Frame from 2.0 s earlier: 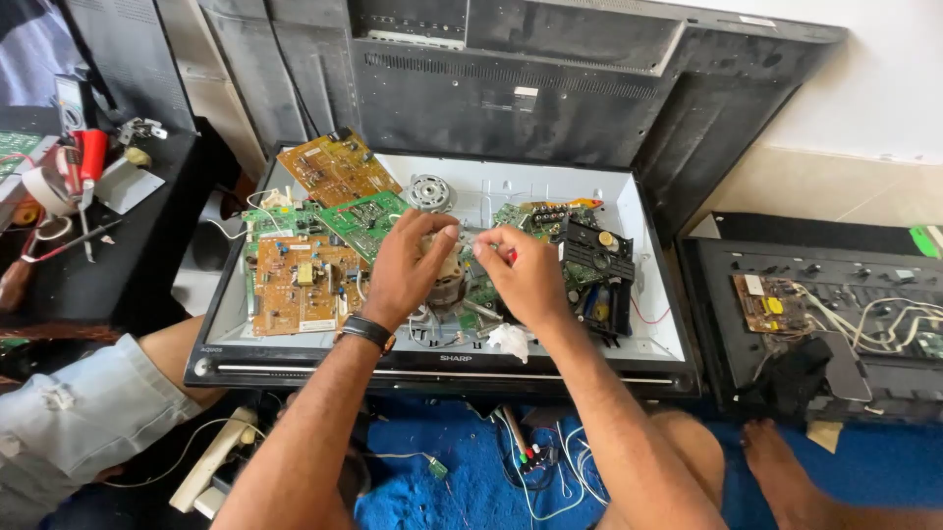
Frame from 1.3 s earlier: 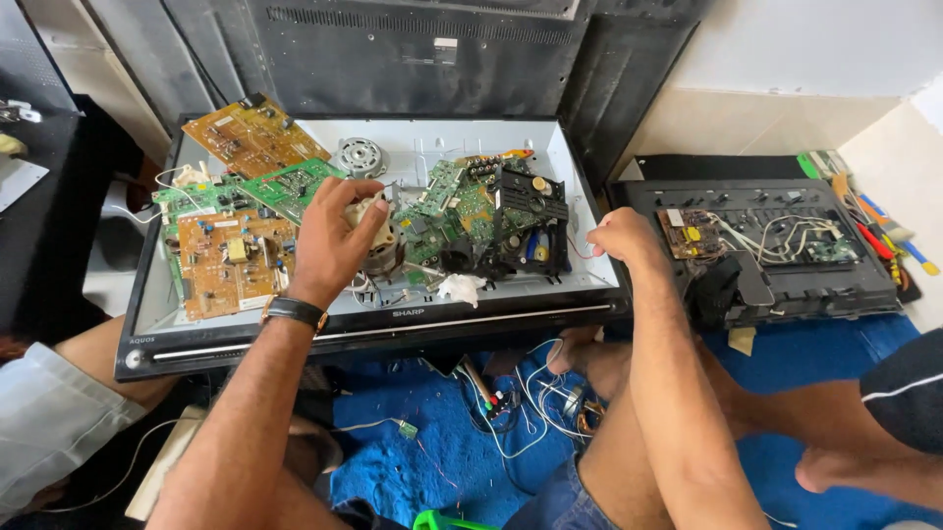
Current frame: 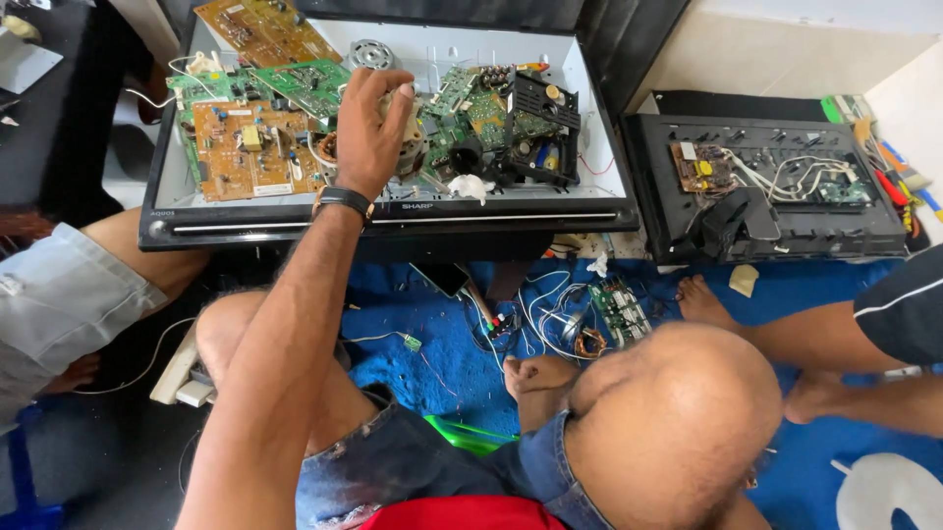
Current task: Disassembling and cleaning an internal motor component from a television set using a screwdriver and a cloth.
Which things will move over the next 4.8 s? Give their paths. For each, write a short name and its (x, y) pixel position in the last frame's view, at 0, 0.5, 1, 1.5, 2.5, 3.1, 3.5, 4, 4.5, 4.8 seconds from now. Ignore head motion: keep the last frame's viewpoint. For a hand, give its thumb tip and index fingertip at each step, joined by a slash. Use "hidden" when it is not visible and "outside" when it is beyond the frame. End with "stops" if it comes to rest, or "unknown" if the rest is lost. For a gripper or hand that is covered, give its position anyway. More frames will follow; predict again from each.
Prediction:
red-handled screwdriver: hidden hidden hidden (628, 148) hidden hidden hidden hidden (446, 164) (455, 168)
cream plastic gear housing: (404, 124) (397, 120) (380, 121) (357, 99) (373, 79) (337, 49) (334, 71) (353, 80) (379, 92) (389, 109)
round metal motor with shaft: (410, 153) (410, 153) (410, 153) (410, 153) (377, 122) (402, 118) (402, 122) (396, 101) (414, 89) (414, 89)
left hand: (407, 87)/(409, 85) (399, 86)/(401, 83) (379, 80)/(393, 75) (352, 63)/(373, 63) (359, 42)/(376, 46) (316, 13)/(328, 1) (301, 27)/(323, 29) (322, 20)/(360, 46) (363, 25)/(394, 52) (377, 43)/(404, 71)
right hand: (667, 368)/(664, 362) (658, 412)/(659, 405) (642, 407)/(647, 401) (619, 148)/(631, 129) (382, 148)/(411, 134) (391, 145)/(420, 148) (385, 153)/(416, 146) (399, 136)/(430, 115) (415, 76)/(399, 102) (420, 86)/(412, 90)

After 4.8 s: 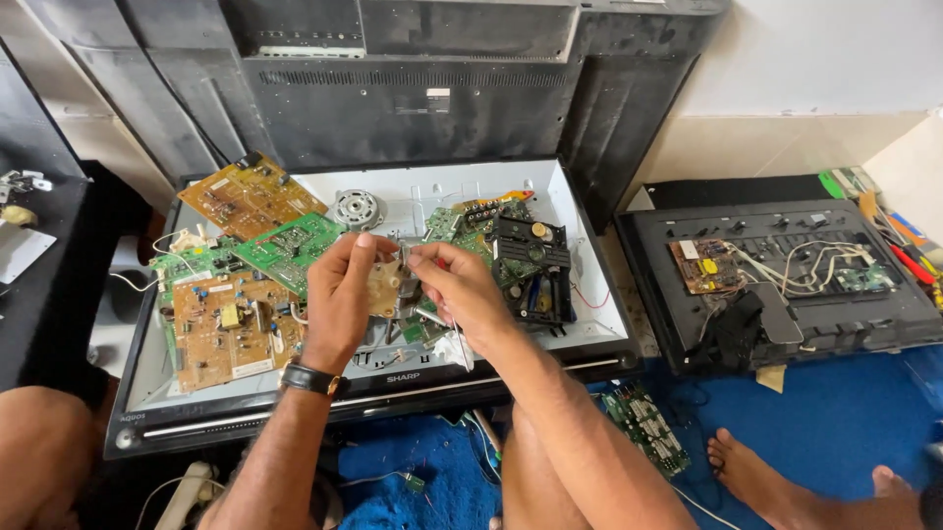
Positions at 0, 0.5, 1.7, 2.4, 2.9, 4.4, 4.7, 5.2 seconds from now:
red-handled screwdriver: (457, 331) (457, 309) (439, 283) (440, 339) (457, 328) (421, 264) (389, 290) (386, 292)
cream plastic gear housing: (383, 287) (377, 285) (373, 285) (376, 284) (401, 240) (343, 248) (329, 254) (321, 261)
left hand: (366, 235)/(396, 250) (358, 234)/(388, 248) (351, 232)/(379, 249) (359, 232)/(390, 250) (349, 244)/(373, 279) (314, 234)/(362, 227) (300, 245)/(346, 228) (285, 251)/(338, 233)
right hand: (414, 257)/(407, 258) (424, 254)/(421, 261) (393, 277)/(401, 261) (399, 281)/(399, 299) (434, 252)/(430, 268) (411, 266)/(429, 257) (397, 303)/(393, 309) (390, 301)/(384, 313)

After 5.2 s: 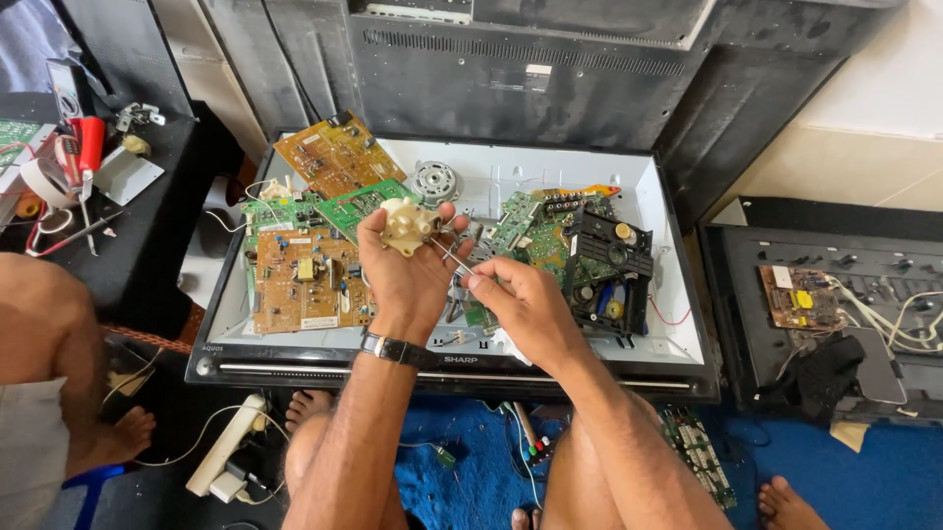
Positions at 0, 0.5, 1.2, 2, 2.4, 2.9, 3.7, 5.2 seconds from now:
red-handled screwdriver: (469, 269) (466, 271) (469, 264) (471, 267) (467, 268) (487, 289) (493, 273) (503, 271)
cream plastic gear housing: (407, 225) (411, 227) (423, 221) (439, 221) (442, 222) (437, 224) (427, 225) (438, 227)
left hand: (375, 210)/(427, 200) (374, 211)/(426, 203) (388, 196)/(431, 201) (414, 193)/(469, 216) (422, 198)/(462, 217) (401, 197)/(452, 208) (388, 200)/(451, 204) (403, 203)/(462, 212)
right hand: (473, 280)/(463, 290) (467, 285)/(460, 291) (479, 273)/(458, 271) (481, 274)/(459, 275) (476, 284)/(466, 293) (485, 275)/(462, 272) (490, 251)/(488, 260) (489, 259)/(508, 289)

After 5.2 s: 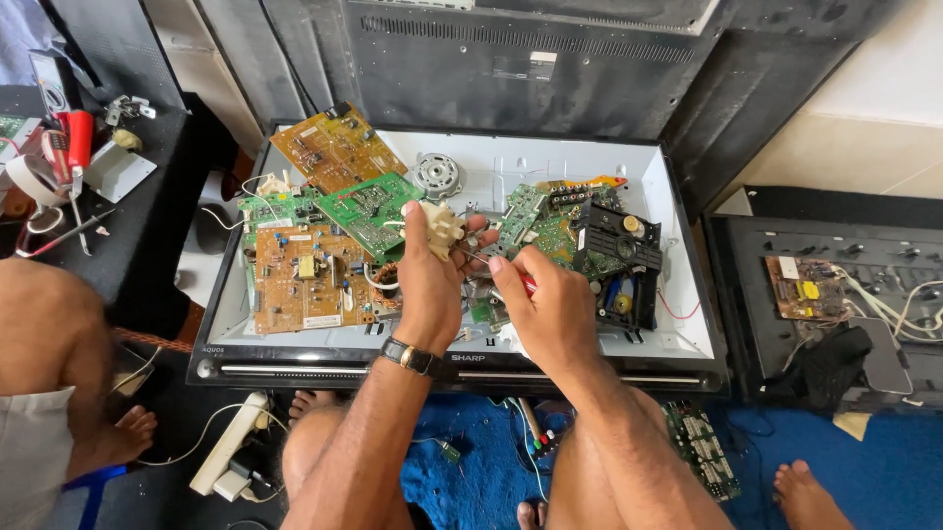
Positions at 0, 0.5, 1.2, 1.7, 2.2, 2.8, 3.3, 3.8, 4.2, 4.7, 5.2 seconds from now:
right hand: (493, 262)/(514, 292) (499, 251)/(522, 301) (496, 266)/(513, 282) (498, 259)/(517, 282) (496, 265)/(513, 282) (503, 268)/(510, 251) (514, 258)/(514, 250) (501, 273)/(510, 247) (514, 262)/(517, 253) (510, 268)/(520, 247) (513, 275)/(517, 252)

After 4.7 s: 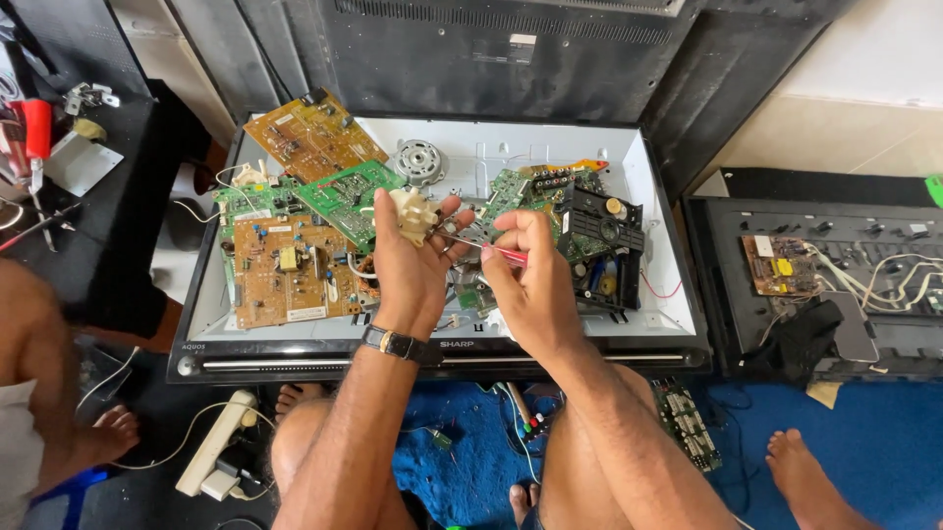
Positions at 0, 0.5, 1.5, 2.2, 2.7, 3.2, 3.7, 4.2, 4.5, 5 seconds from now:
red-handled screwdriver: (492, 249) (495, 256) (492, 248) (471, 254) (482, 257) (481, 252) (485, 251) (484, 248) (491, 245) (534, 224)
left hand: (370, 190)/(429, 191) (370, 191)/(429, 191) (355, 189)/(426, 182) (349, 190)/(435, 179) (351, 190)/(428, 180) stops
right hand: (490, 250)/(498, 229) (492, 258)/(496, 234) (487, 261)/(477, 220) (481, 264)/(465, 255) (476, 264)/(464, 247) (478, 258)/(475, 234) (485, 247)/(486, 229) (482, 250)/(488, 226) (486, 245)/(491, 227) (531, 230)/(539, 213)

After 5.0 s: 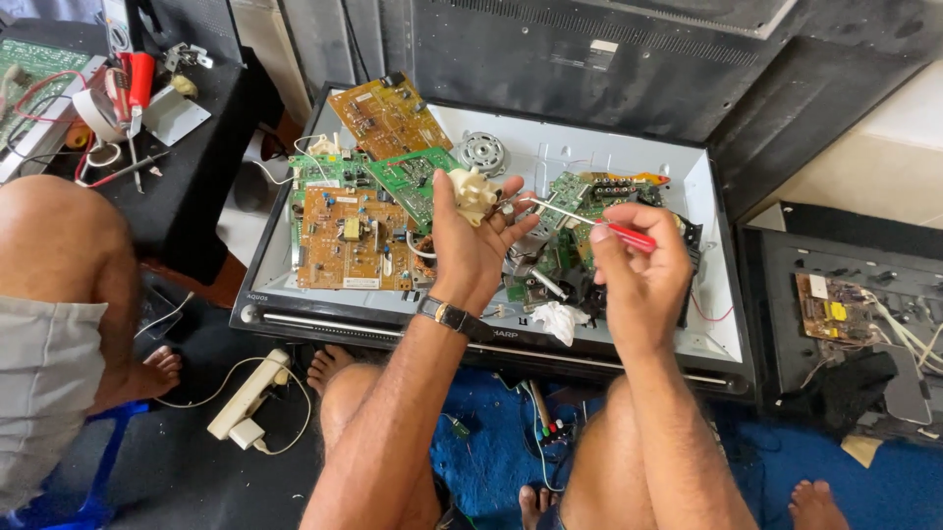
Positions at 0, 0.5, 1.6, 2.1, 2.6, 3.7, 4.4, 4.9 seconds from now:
red-handled screwdriver: (601, 225) (761, 303) (677, 261) (543, 230) (542, 230) (539, 251) (536, 247) (533, 240)
cream plastic gear housing: (471, 194) (472, 204) (470, 206) (462, 206) (472, 207) (486, 207) (500, 212) (502, 214)
left hand: (429, 171)/(494, 175) (435, 178)/(487, 186) (430, 182)/(485, 191) (420, 182)/(481, 190) (427, 185)/(500, 191) (462, 180)/(502, 203) (498, 196)/(508, 216) (492, 194)/(508, 214)
right hand: (598, 230)/(608, 216) (759, 301)/(777, 294) (669, 267)/(684, 256) (540, 229)/(551, 228) (538, 229)/(547, 224) (548, 245)/(517, 257) (544, 267)/(543, 272) (544, 251)/(515, 255)

